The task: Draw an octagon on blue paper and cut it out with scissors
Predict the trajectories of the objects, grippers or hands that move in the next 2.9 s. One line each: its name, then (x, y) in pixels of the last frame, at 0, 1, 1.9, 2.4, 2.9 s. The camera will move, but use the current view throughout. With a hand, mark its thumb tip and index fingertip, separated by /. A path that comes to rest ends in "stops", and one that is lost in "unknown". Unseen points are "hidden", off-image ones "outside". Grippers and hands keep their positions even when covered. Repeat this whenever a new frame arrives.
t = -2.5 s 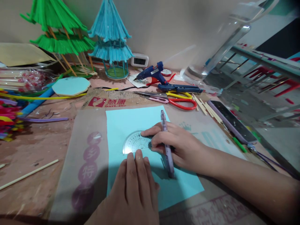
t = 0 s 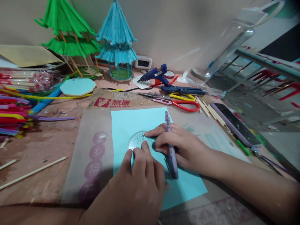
left hand: (161, 177)/(153, 156) (160, 176)/(152, 157) (171, 179)/(153, 153) unknown

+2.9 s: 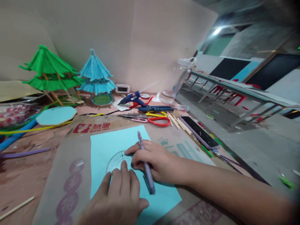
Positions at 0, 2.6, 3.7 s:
purple pen: (146, 162) (148, 162) (143, 145)
left hand: (144, 191)/(133, 172) (130, 190)/(134, 176) (153, 198)/(136, 168)
right hand: (136, 167)/(135, 168) (138, 163)/(137, 167) (128, 148)/(119, 148)

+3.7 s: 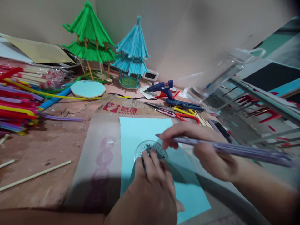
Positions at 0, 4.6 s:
purple pen: (218, 147) (164, 122)
right hand: (195, 145)/(164, 139) (136, 135)/(148, 137)

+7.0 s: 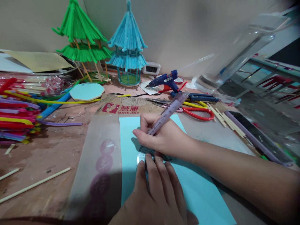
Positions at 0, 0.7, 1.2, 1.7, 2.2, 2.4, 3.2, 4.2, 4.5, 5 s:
purple pen: (164, 118) (164, 120) (164, 107) (222, 142) (200, 168) (212, 194) (191, 176) (200, 161) (203, 161) (200, 160)
clear semicircular protractor: hidden hidden (154, 156) (155, 154) (160, 154) (160, 159) (157, 144) (170, 135) (166, 129) (103, 128)
blue and white paper octagon: (87, 92) (87, 92) (87, 92) (87, 92) (87, 92) (87, 92) (87, 92) (87, 92) (87, 92) (84, 85)
right hand: (133, 134)/(147, 137) (134, 137)/(149, 139) (134, 118)/(151, 122) (185, 123)/(159, 131) (180, 149)/(169, 136) (179, 178)/(167, 163) (173, 167)/(171, 159) (182, 145)/(180, 141) (185, 144)/(182, 141) (181, 144)/(179, 139)

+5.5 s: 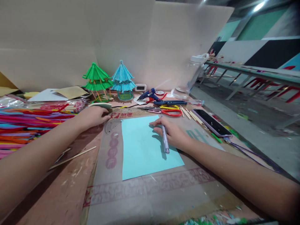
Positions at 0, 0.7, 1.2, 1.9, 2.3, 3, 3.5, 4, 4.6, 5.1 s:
purple pen: (165, 134) (164, 135) (158, 136) (160, 132) (159, 132) (162, 137) (164, 135) (166, 135) (167, 137) (168, 137)
clear triangular ruler: hidden (139, 140) (138, 141) (143, 146) (143, 143) (143, 141) stops
blue and white paper octagon: (100, 106) (99, 114) stops
left hand: (112, 117)/(110, 113) (137, 133)/(137, 132) (142, 160)/(143, 149) (131, 153)/(141, 152) (136, 147)/(141, 148) (133, 154)/(140, 150) (132, 154)/(139, 150) (130, 153)/(138, 151) (129, 155)/(139, 151) (129, 153)/(142, 148)
right hand: (154, 129)/(154, 127) (154, 130)/(153, 127) (148, 134)/(150, 131) (150, 126)/(150, 126) (150, 125)/(150, 126) (149, 137)/(151, 139) (150, 135)/(149, 137) (151, 136)/(153, 139) stops

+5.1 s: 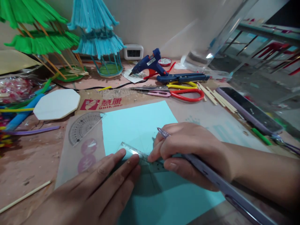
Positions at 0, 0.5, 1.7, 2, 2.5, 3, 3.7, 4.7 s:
purple pen: (209, 174) (210, 175) (206, 170) (203, 168) (202, 167) (202, 167) (203, 168) (205, 170)
left hand: (115, 192)/(140, 173) (114, 195)/(137, 175) (116, 196)/(135, 176) (120, 190)/(132, 174) (116, 184)/(135, 169) (118, 183)/(137, 169) (118, 190)/(134, 175) (118, 199)/(134, 174)

